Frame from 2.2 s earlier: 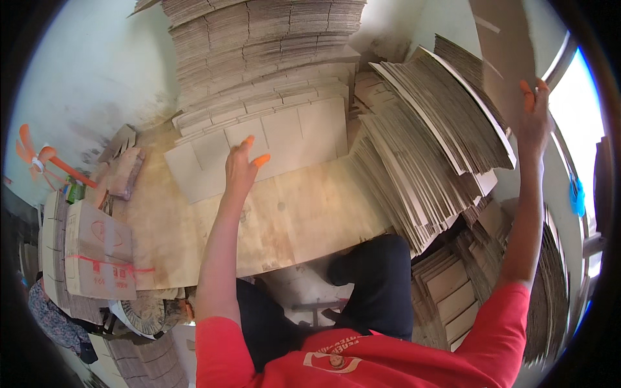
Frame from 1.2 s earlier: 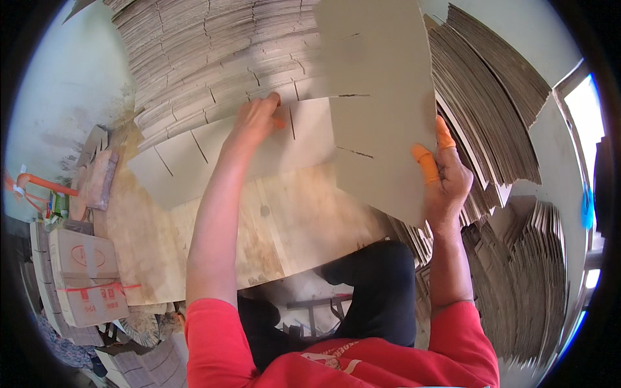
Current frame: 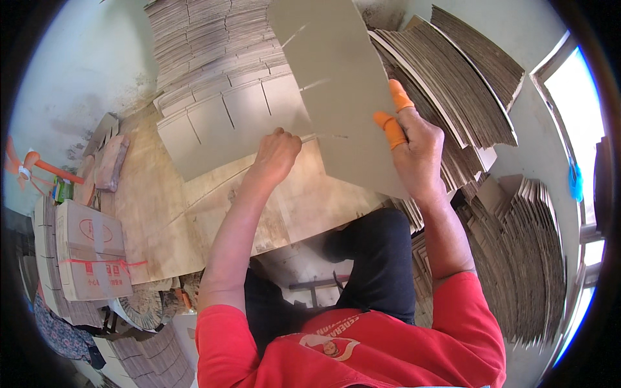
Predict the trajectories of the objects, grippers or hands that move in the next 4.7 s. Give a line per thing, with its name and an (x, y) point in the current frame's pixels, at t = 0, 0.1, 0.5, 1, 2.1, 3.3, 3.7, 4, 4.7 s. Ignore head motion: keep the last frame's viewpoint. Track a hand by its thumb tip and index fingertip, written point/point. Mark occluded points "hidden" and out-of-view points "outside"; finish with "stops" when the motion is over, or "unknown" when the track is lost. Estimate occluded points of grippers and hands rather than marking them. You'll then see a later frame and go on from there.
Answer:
short cardboard divider with three slots: (342, 89) (332, 93) (316, 97) (333, 100) (335, 89) (333, 103) (332, 98) (331, 88) (334, 86)
long slotted cardboard strip: (238, 175) (238, 176) (254, 203) (292, 193) (297, 183) (297, 208) (301, 211) (308, 199) (309, 206)
long slotted cardboard strip: (235, 124) (235, 124) (235, 124) (235, 124) (239, 129) (272, 138) (287, 171) (294, 152) (293, 154)
left hand: (284, 150)/(288, 152) (287, 150)/(290, 151) (309, 160)/(311, 158) (289, 124)/(274, 101) (279, 109)/(281, 100) (299, 135)/(300, 135) (291, 105)/(271, 85) (280, 100)/(273, 74) (278, 94)/(280, 85)
right hand: (385, 119)/(392, 122) (380, 120)/(384, 119) (352, 145)/(352, 108) (363, 175)/(368, 130) (369, 164)/(371, 120) (363, 188)/(361, 143) (359, 189)/(367, 145) (361, 192)/(363, 148) (367, 190)/(368, 146)

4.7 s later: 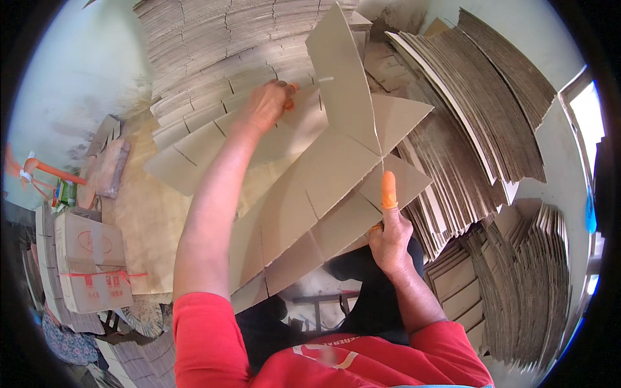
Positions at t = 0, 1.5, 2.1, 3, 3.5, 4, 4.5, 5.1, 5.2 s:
short cardboard divider with three slots: (350, 100) (334, 140) (323, 143) (312, 170) (314, 178) (333, 179) (328, 172) (319, 162) (322, 166)
long slotted cardboard strip: (315, 241) (304, 246) (300, 245) (297, 254) (296, 252) (298, 250) (306, 265) (291, 256) (281, 248)
long slotted cardboard strip: (298, 194) (293, 218) (284, 215) (288, 220) (282, 222) (284, 224) (294, 225) (274, 213) (267, 212)
long slotted cardboard strip: (238, 141) (250, 160) (248, 172) (247, 181) (250, 184) (254, 186) (256, 186) (256, 177) (250, 175)
left hand: (285, 103)/(288, 92) (277, 116)/(286, 110) (274, 136)/(281, 130) (262, 149)/(266, 140) (259, 161)/(255, 158) (283, 161)/(270, 163) (253, 173)/(267, 159) (235, 133)/(234, 123) (214, 143)/(211, 128)
right hand: (381, 223)/(387, 177) (374, 244)/(375, 203) (375, 243)/(374, 201) (372, 250)/(359, 206) (364, 242)/(351, 202) (368, 244)/(360, 197) (374, 253)/(366, 211) (369, 232)/(355, 188) (369, 226)/(354, 184)

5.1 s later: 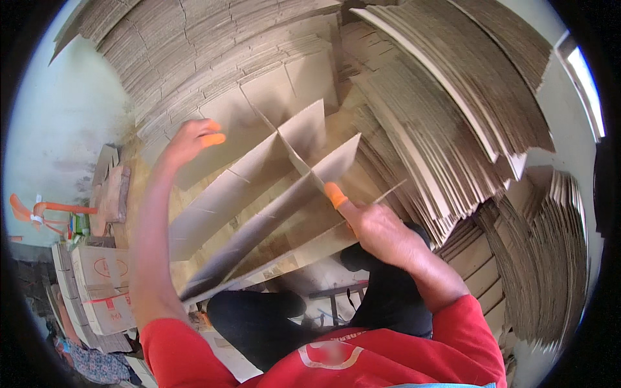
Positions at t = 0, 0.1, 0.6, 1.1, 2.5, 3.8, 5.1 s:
short cardboard divider with three slots: (299, 161) (303, 165) (317, 195) stops
long slotted cardboard strip: (296, 254) (286, 248) (270, 236) (270, 236) (270, 236) hidden (290, 249)
long slotted cardboard strip: (270, 215) (263, 223) (211, 290) stops
long slotted cardboard strip: (243, 184) (237, 189) (183, 274) stops
short cardboard divider with three slots: hidden hidden hidden hidden (275, 194) (211, 217) (187, 257)
short cardboard divider with three slots: hidden hidden hidden hidden hidden (314, 182) (277, 224)
left hand: (219, 144)/(218, 133) (198, 159)/(194, 144) (170, 232)/(161, 212) (157, 234)/(144, 217) (220, 251)/(223, 238) (168, 270)/(169, 263) (264, 256)/(265, 257)
right hand: (362, 226)/(339, 183) (361, 220)/(338, 178) (412, 166)/(404, 143) (527, 86)/(532, 89) (378, 212)/(363, 201) (428, 202)/(418, 176) (353, 229)/(355, 164)

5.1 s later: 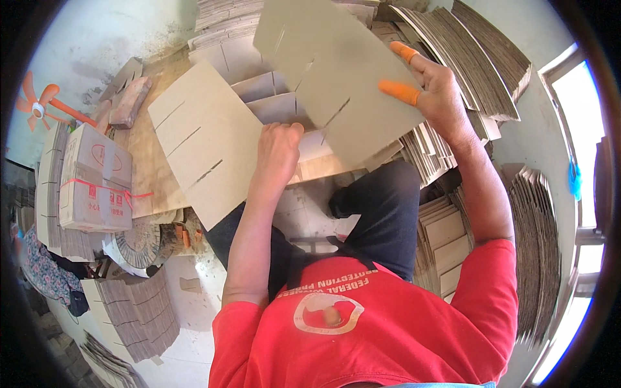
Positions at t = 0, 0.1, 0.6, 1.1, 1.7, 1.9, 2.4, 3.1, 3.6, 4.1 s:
long slotted cardboard strip: (309, 146) (310, 147) (310, 147) (312, 146) (308, 141) (308, 138) (295, 136) stops
long slotted cardboard strip: (258, 87) (258, 87) (258, 87) (258, 87) (258, 87) (258, 87) (258, 87) (260, 88) (259, 92) (207, 105)
short cardboard divider with three slots: (209, 141) (209, 141) (209, 141) (209, 141) (209, 141) (209, 141) (209, 141) (209, 141) (209, 141) (207, 161)
short cardboard divider with three slots: (338, 78) (335, 78) (341, 78) (335, 80) (309, 89) (301, 89) (302, 93) (299, 92) (296, 97) (329, 161)
left hand: (291, 138)/(292, 140) (289, 140)/(292, 140) (289, 140)/(292, 139) (291, 140)/(295, 138) (294, 138)/(297, 138) (292, 137)/(297, 137) (290, 131)/(290, 131) (240, 86)/(248, 78) (238, 87)/(244, 82) (206, 78)/(196, 64)
right hand: (389, 80)/(392, 53) (391, 88)/(395, 56) (394, 99)/(402, 68) (386, 96)/(388, 61) (353, 109)/(347, 74) (351, 135)/(341, 95) (353, 144)/(347, 101) (353, 151)/(347, 106) (351, 155)/(341, 113) (284, 159)/(302, 144)

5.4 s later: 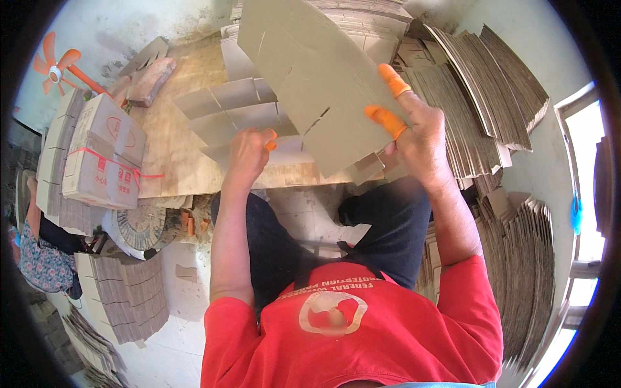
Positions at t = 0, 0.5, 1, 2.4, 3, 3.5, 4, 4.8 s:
long slotted cardboard strip: (291, 151) (287, 149) (286, 147) (286, 150) (286, 150) (286, 150) (294, 152) (313, 149)
long slotted cardboard strip: (240, 94) (240, 94) (240, 94) (247, 94) (249, 92) (204, 100) stops
short cardboard divider with three slots: (318, 82) (310, 81) (296, 81) (287, 95) (289, 95) (298, 106) (285, 112) (290, 176)
left hand: (267, 144)/(270, 139) (272, 143)/(273, 134) (273, 142)/(273, 132) (236, 86)/(235, 83) (235, 87)/(237, 84) (270, 99)/(266, 89) (277, 144)/(278, 134) (285, 145)/(282, 106)
right hand: (375, 114)/(385, 68) (363, 116)/(372, 72) (352, 118)/(355, 78) (340, 124)/(341, 89) (322, 116)/(315, 101) (315, 113)/(313, 101) (310, 145)/(311, 140) (506, 97)/(519, 111)

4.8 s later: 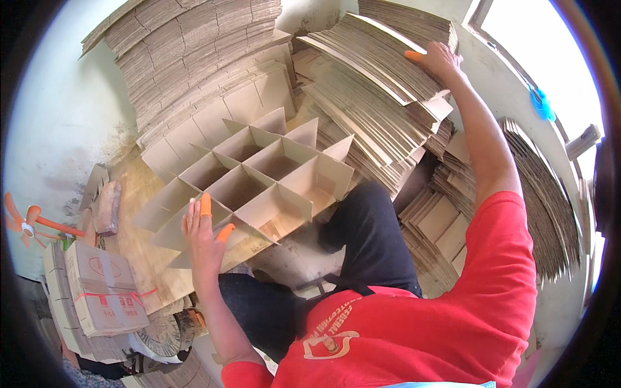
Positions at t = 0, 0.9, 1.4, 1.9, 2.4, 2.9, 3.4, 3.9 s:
short cardboard divider with three slots: (308, 155) (308, 155) (308, 155) (308, 155) (308, 155) (308, 155) (308, 155) (280, 171)
long slotted cardboard strip: (260, 209) (260, 209) (221, 239) (218, 241) (218, 240) (250, 213) (248, 222) (251, 215)
long slotted cardboard strip: (236, 182) (236, 182) (236, 182) (236, 182) (236, 182) (236, 182) (236, 182) (219, 194)
long slotted cardboard strip: (209, 170) (209, 170) (209, 170) (209, 170) (209, 170) (209, 170) (209, 170) (194, 179)
short cardboard divider with three slots: (267, 182) (267, 182) (267, 182) (267, 182) (267, 182) (267, 182) (267, 182) (247, 185)
short cardboard divider with three slots: (393, 34) (388, 15) (177, 207) (176, 206) (173, 217) (180, 220) (177, 225) (196, 226)
left hand: (228, 226)/(206, 197) (194, 246)/(170, 232) (196, 252)/(188, 246) (193, 249)/(189, 245) (194, 245)/(190, 241) (193, 242)/(187, 238) (191, 239)/(186, 234) (198, 237)/(170, 206)
right hand: (407, 53)/(428, 56) outside (176, 177)/(158, 148) (171, 189)/(161, 163) (165, 206)/(155, 191) (171, 216)/(166, 201) (189, 239)/(193, 230) (220, 161)/(240, 147)

